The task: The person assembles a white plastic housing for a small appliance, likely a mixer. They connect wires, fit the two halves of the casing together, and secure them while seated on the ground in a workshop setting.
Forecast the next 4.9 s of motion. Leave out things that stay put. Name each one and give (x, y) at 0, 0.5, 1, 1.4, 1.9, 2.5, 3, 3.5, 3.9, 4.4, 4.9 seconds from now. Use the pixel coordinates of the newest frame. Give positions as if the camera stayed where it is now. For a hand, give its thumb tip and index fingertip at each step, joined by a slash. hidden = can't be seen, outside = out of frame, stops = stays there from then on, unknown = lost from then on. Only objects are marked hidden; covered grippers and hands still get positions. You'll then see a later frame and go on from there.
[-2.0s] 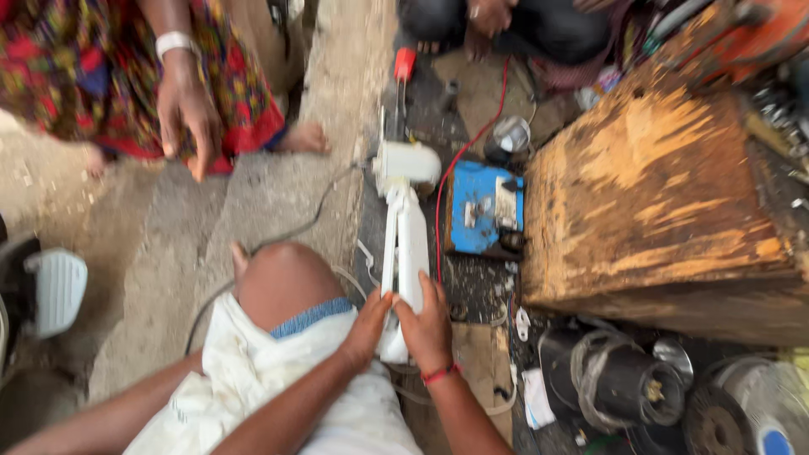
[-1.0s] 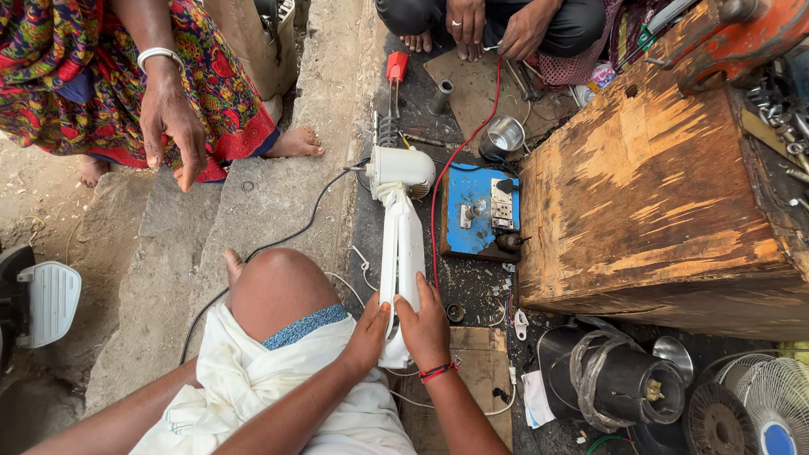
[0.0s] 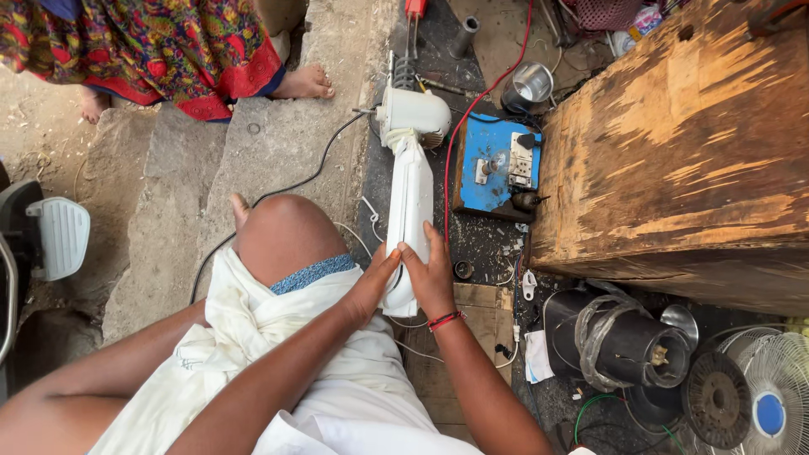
left hand: (394, 253)/(401, 240) (386, 249)/(399, 238) (385, 246)/(393, 237) (411, 262)/(401, 241) (414, 269)/(391, 239) (417, 279)/(386, 240) (416, 282)/(379, 243) (413, 268)/(400, 250) (406, 258)/(402, 247) stops
right hand: (403, 246)/(427, 224) (398, 241)/(428, 220) (419, 243)/(425, 223) (414, 244)/(423, 224) (404, 205)/(425, 189) (421, 179)/(425, 178) (419, 180)/(425, 173) (426, 194)/(436, 183) (410, 304)/(414, 304) (399, 309)/(408, 308) (396, 308)/(410, 303)

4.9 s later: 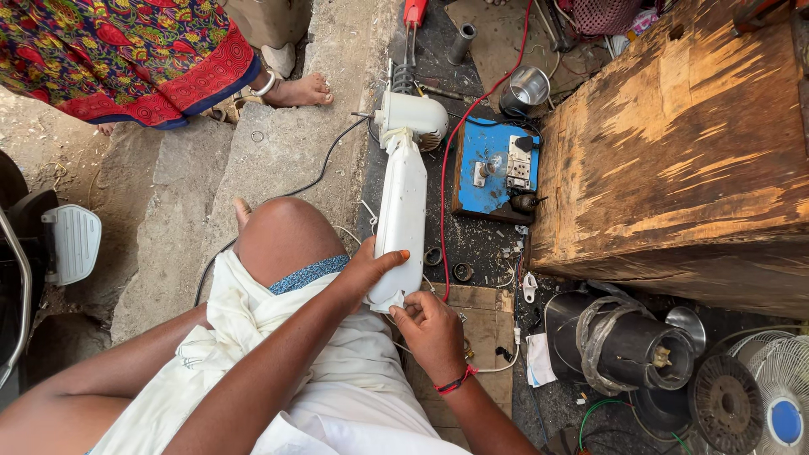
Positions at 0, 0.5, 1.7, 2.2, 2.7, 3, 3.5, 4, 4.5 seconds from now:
white plastic casing cover: (403, 222) (410, 225) (417, 221) (445, 210) (413, 207) (409, 211) stops
left hand: (405, 253)/(398, 245) (386, 243)/(394, 241) (381, 255)/(372, 235) (372, 250)/(371, 231) (373, 251)/(376, 236) (370, 248)/(377, 234) stops
right hand: (394, 309)/(408, 304) (390, 258)/(422, 233) (409, 241)/(424, 228) (430, 255)/(446, 233) (400, 225)/(432, 215) (394, 232)/(424, 222) (396, 233)/(420, 228) (398, 232)/(430, 226) (397, 230)/(429, 224)

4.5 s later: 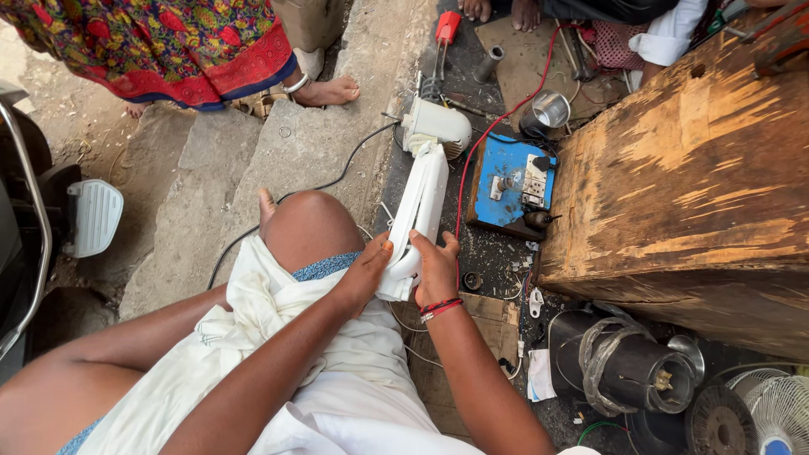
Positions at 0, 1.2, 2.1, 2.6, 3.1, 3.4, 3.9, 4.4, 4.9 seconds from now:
white plastic casing cover: (427, 219) (418, 224) (422, 225) (425, 230) (434, 233) (436, 233) (442, 231) (438, 241) (441, 238)
left hand: (389, 243)/(400, 235) (408, 266)/(401, 236) (409, 274)/(390, 237) (419, 278)/(395, 239) (417, 272)/(395, 241) (413, 267)/(398, 239) (409, 262)/(398, 239) stops
right hand: (416, 234)/(445, 232) (415, 239)/(426, 233) (413, 213)/(436, 202) (421, 224)/(431, 210) (434, 230)/(429, 213) (437, 228)/(433, 212) (444, 227)/(447, 210) (445, 231)/(438, 216) (443, 226)/(439, 213)

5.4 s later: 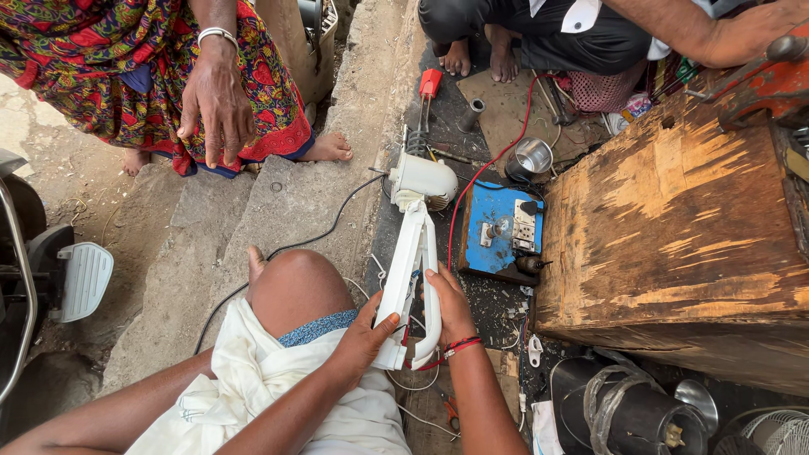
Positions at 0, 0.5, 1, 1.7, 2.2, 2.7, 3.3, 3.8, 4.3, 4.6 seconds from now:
white plastic casing cover: (431, 288) (425, 287) (417, 287) (414, 285) (411, 284) (410, 283) (415, 284) (420, 285) (416, 275) (413, 275)
left hand: (397, 315)/(389, 292) (399, 314)/(391, 292) (397, 314)/(390, 292) (395, 313)/(389, 292) (395, 310)/(391, 287) (396, 321)/(393, 293) (400, 332)/(388, 292) (395, 322)/(390, 292) (376, 312)/(364, 287) (364, 333)/(363, 303)
right hand: (431, 272)/(426, 259) (423, 269)/(420, 255) (415, 270)/(423, 257) (416, 268)/(416, 257) (414, 266)/(423, 256) (414, 262)/(421, 253) (421, 310)/(426, 292) (419, 312)/(424, 298) (417, 298)/(422, 283) (411, 300)/(413, 283)

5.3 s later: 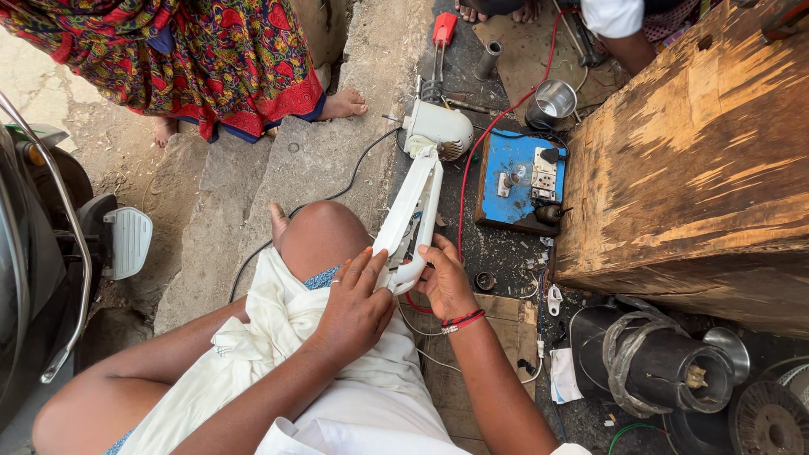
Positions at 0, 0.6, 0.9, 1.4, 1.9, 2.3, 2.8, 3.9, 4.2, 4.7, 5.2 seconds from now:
left hand: (392, 306)/(383, 299) (384, 299)/(407, 262) (385, 298)/(397, 270) (387, 301)/(388, 278) (388, 294)/(384, 278) (387, 292)/(383, 277) (389, 286)/(387, 272) (387, 280)/(389, 274) (385, 280)/(389, 274) (387, 281)/(390, 274) (384, 288)/(392, 276)

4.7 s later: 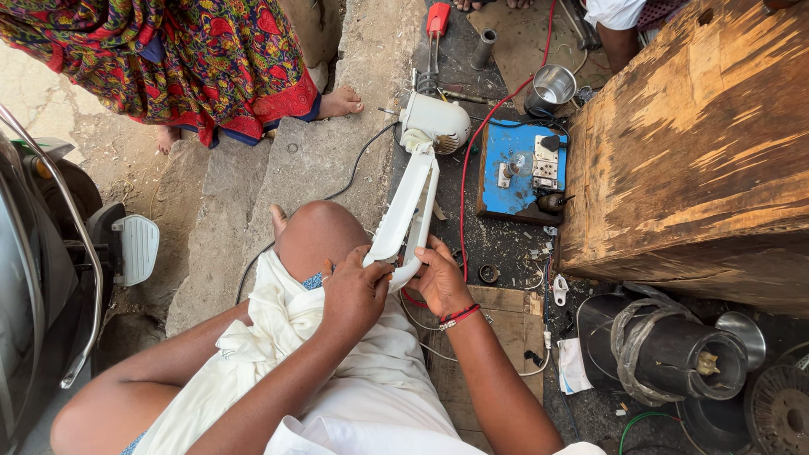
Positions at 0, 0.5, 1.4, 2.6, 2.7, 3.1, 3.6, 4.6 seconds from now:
left hand: (387, 278)/(391, 270) (385, 284)/(393, 273) (380, 286)/(392, 272) (390, 286)/(390, 265) (388, 281)/(389, 266) (386, 285)/(386, 264) (387, 284)/(383, 264) (377, 273)/(377, 261)
right hand: (421, 250)/(417, 233) (421, 251)/(416, 233) (420, 251)/(415, 234) (416, 245)/(413, 231) (415, 244)/(411, 230) (409, 241)/(407, 229) stops

